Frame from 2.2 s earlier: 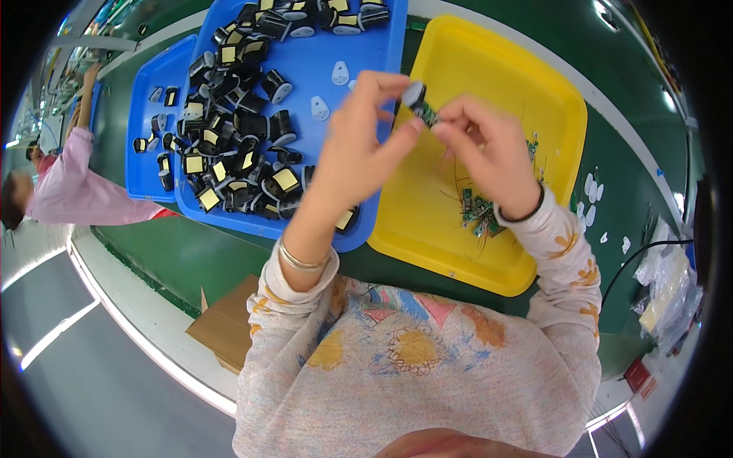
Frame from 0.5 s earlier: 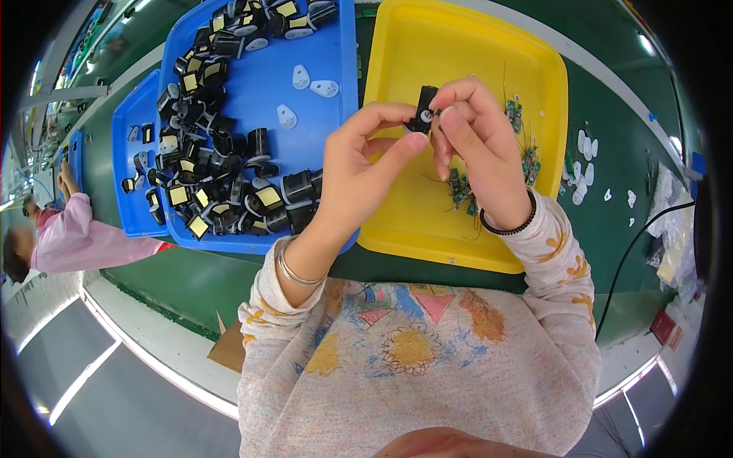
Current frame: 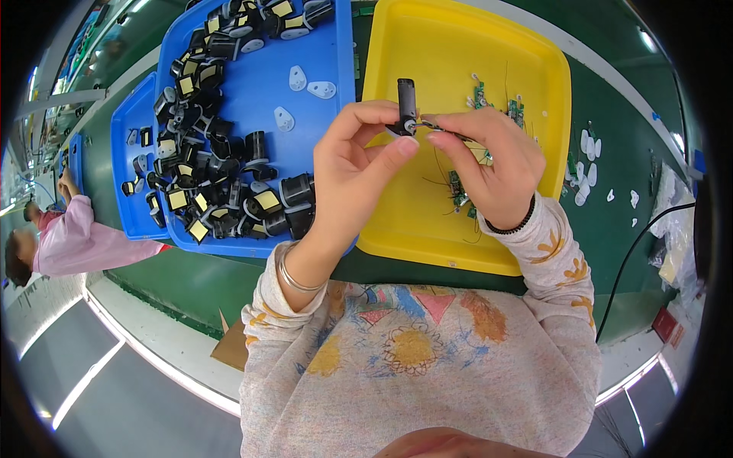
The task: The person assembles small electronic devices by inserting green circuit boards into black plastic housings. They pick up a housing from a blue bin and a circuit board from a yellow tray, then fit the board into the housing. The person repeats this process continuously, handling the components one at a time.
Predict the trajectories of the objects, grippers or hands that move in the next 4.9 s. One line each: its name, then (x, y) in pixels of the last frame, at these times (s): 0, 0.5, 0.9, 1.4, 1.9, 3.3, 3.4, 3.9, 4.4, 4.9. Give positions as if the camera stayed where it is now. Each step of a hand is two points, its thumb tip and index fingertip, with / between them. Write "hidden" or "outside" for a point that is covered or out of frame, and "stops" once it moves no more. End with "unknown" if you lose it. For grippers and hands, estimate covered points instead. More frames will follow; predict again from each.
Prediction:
black plastic housing with grey cap: (405, 109) (412, 110) (414, 119) (415, 122) (379, 118) (409, 119) (410, 118) (401, 121) (399, 121) (401, 98)
green circuit board with wires: (449, 133) (443, 146) (434, 151) (428, 148) (417, 137) (420, 139) (418, 138) (410, 144) (411, 140) (428, 118)
left hand: (412, 145)/(399, 117) (407, 139)/(403, 118) (395, 148)/(399, 128) (400, 145)/(404, 124) (383, 131)/(350, 92) (412, 153)/(394, 100) (412, 155)/(397, 101) (398, 152)/(391, 103) (403, 150)/(393, 102) (380, 137)/(369, 89)
right hand: (436, 137)/(447, 122) (432, 144)/(441, 138) (425, 157)/(429, 144) (423, 156)/(428, 140) (433, 147)/(426, 128) (430, 150)/(431, 146) (430, 152)/(434, 147) (425, 156)/(432, 149) (426, 157)/(428, 147) (442, 129)/(448, 119)

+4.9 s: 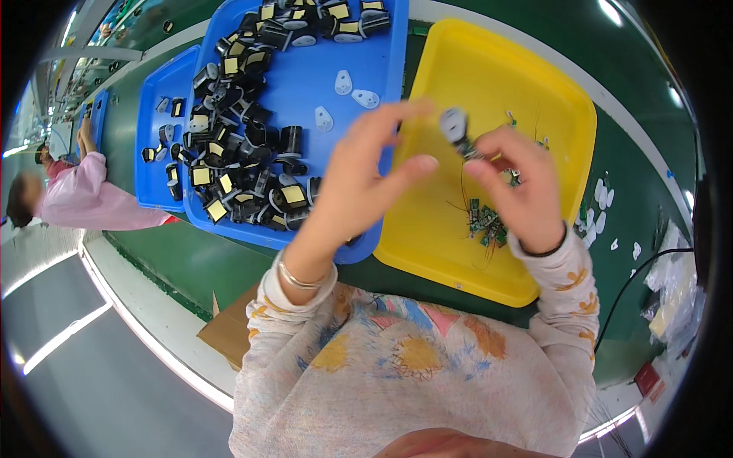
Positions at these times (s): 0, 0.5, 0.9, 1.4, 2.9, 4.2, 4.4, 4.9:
black plastic housing with grey cap: (455, 128) (523, 18) (520, 16) (520, 16) hidden hidden hidden hidden
black plastic housing with grey cap: hidden (263, 63) (339, 49) (434, 110) (461, 135) (453, 132) stops
green circuit board with wires: hidden hidden hidden (479, 148) (490, 182) (479, 152) (474, 158) (471, 161)
left hand: (418, 156)/(417, 109) (271, 73)/(255, 56) (361, 72)/(340, 53) (433, 131)/(428, 110) (458, 172)/(451, 144) (447, 158)/(437, 127) (441, 143)/(423, 110) (451, 172)/(440, 121)
right hand: (477, 160)/(484, 151) (530, 32)/(535, 28) (510, 127)/(522, 124) (485, 152)/(494, 142) (476, 172)/(490, 169) (476, 165)/(480, 151) stops

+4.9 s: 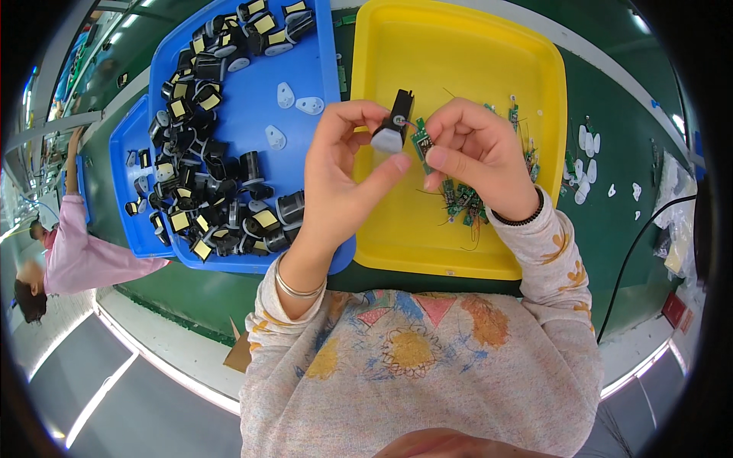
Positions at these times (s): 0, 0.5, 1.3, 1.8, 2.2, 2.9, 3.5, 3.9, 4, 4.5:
black plastic housing with grey cap: (393, 124) (384, 135) (402, 132) (405, 127) (399, 129) (403, 123) outside hidden hidden hidden
green circuit board with wires: (423, 145) (425, 144) (428, 141) (415, 141) (406, 151) (415, 140) hidden hidden hidden hidden
black plastic housing with grey cap: hidden hidden hidden hidden hidden hidden (267, 146) (289, 132) (279, 128) (431, 103)
left hand: (406, 162)/(379, 112) (375, 129)/(377, 96) (401, 145)/(396, 100) (409, 157)/(405, 102) (398, 160)/(400, 108) (395, 159)/(394, 107) (273, 162)/(249, 164) (292, 152)/(285, 123) (296, 149)/(299, 122) (410, 132)/(413, 103)
right hand: (431, 155)/(427, 138) (433, 153)/(430, 136) (433, 146)/(434, 142) (421, 159)/(429, 157) (418, 166)/(432, 159) (424, 148)/(432, 137) outside (484, 145)/(483, 130) (482, 142)/(482, 128) (479, 120)/(458, 108)

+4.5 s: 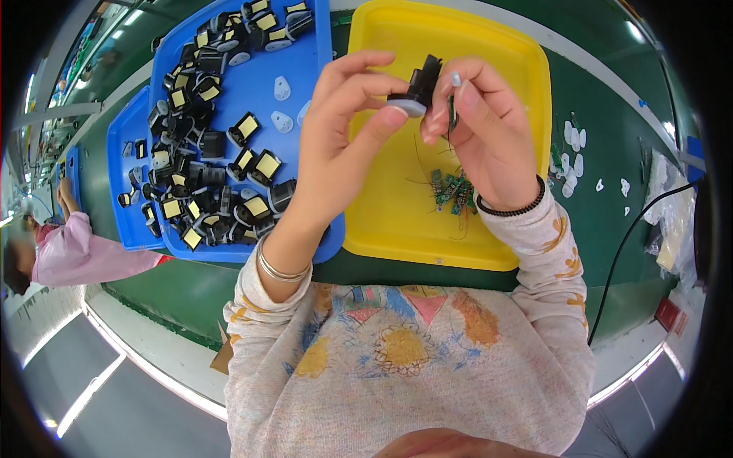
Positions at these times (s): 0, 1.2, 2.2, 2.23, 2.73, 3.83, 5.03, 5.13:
black plastic housing with grey cap: (418, 88) (408, 103) (371, 110) (374, 115) (386, 111) (393, 113) outside outside
green circuit board with wires: (452, 111) (439, 141) (405, 126) (407, 127) (418, 118) (402, 135) hidden hidden
left hand: (398, 114)/(401, 88) (405, 135)/(397, 111) (372, 118)/(356, 87) (368, 115)/(354, 85) (383, 112)/(374, 83) (392, 139)/(393, 90) (253, 148)/(240, 138) (253, 143)/(240, 132)
right hand: (461, 96)/(441, 88) (420, 135)/(430, 128) (415, 137)/(415, 125) (415, 137)/(415, 126) (428, 121)/(425, 118) (411, 145)/(419, 137) outside outside

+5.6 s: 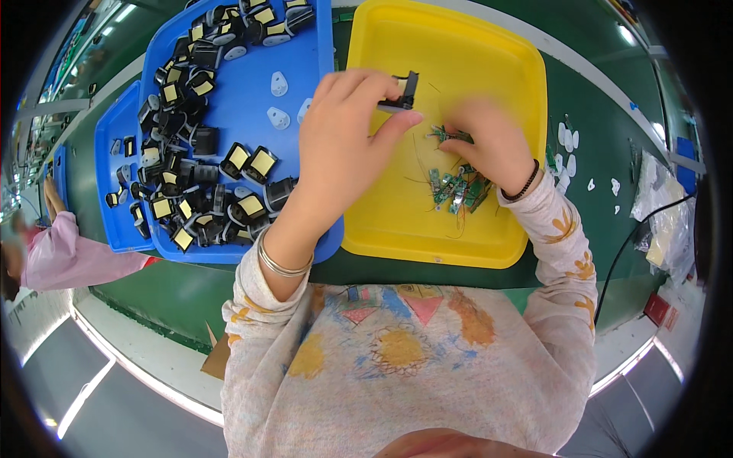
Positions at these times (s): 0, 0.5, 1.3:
black plastic housing with grey cap: (401, 94) (411, 84) (409, 78)
green circuit board with wires: (449, 135) (433, 105) (440, 137)
right hand: (450, 145)/(459, 128) (428, 116)/(438, 96) (429, 132)/(440, 127)

